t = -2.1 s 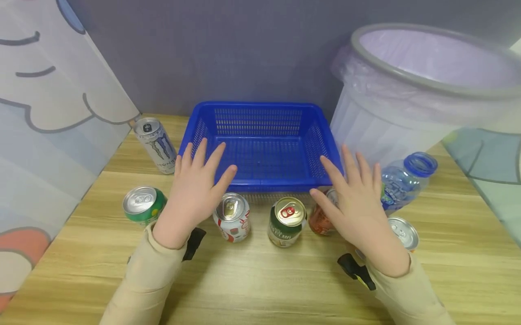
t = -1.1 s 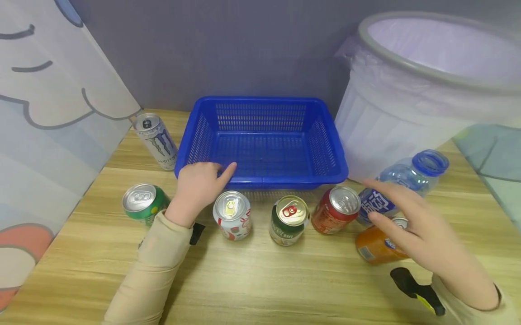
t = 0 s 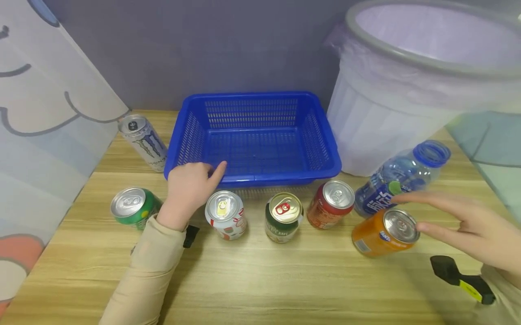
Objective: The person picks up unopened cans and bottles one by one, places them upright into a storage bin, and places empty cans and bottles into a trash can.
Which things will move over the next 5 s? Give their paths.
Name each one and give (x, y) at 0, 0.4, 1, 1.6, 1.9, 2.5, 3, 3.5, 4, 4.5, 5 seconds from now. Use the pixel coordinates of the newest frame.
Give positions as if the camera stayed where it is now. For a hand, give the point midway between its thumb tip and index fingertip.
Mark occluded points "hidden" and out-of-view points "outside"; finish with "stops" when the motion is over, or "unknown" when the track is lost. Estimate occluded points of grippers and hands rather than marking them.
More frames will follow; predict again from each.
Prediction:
orange Fanta can: (384, 233) (384, 233) (384, 233) (384, 234) (383, 234) (380, 233) (381, 232) (391, 224) (405, 221) (396, 206) (371, 171)
right hand: (413, 214) (417, 223) (397, 237) (388, 240) (387, 241) (385, 238) (387, 236) (395, 232) (407, 226) (399, 211) (373, 168)

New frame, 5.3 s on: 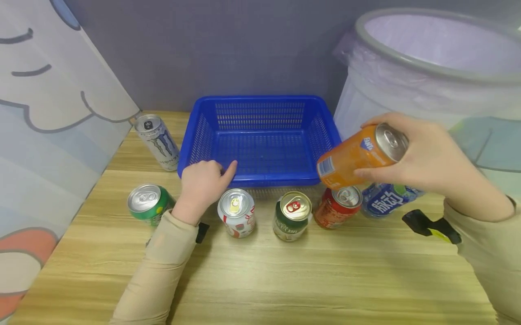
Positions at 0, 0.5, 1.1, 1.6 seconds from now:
orange Fanta can: (362, 157) (331, 134) (312, 126) (302, 125)
right hand: (364, 153) (333, 127) (314, 114) (304, 114)

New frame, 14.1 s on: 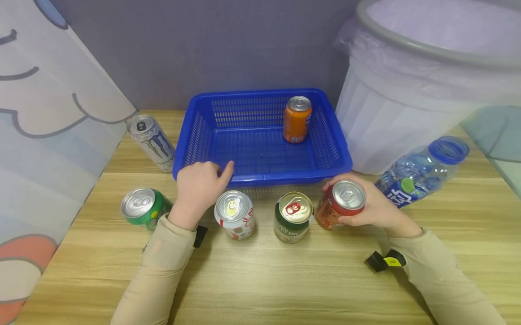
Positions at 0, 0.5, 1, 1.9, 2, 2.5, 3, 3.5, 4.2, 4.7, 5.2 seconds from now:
red Coca-Cola can: (339, 205) (341, 205) (343, 207) (350, 202) (351, 201) (349, 191) (347, 180) (345, 170) (341, 155) (336, 147) (331, 140)
right hand: (336, 205) (338, 205) (339, 209) (344, 202) (344, 200) (341, 186) (339, 173) (337, 160) (339, 142) (338, 132) (337, 123)

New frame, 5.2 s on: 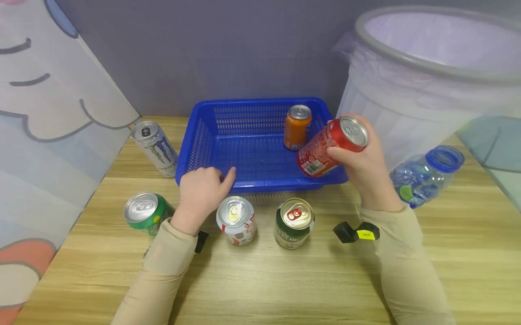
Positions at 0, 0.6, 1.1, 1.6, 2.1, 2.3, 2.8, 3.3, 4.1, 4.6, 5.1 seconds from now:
red Coca-Cola can: (331, 147) (323, 147) (319, 147) (312, 152) (307, 154) (305, 156) stops
right hand: (337, 130) (328, 132) (323, 133) (308, 142) (305, 149) (303, 151) (307, 152) (306, 155) (307, 145) (305, 144) (303, 142)

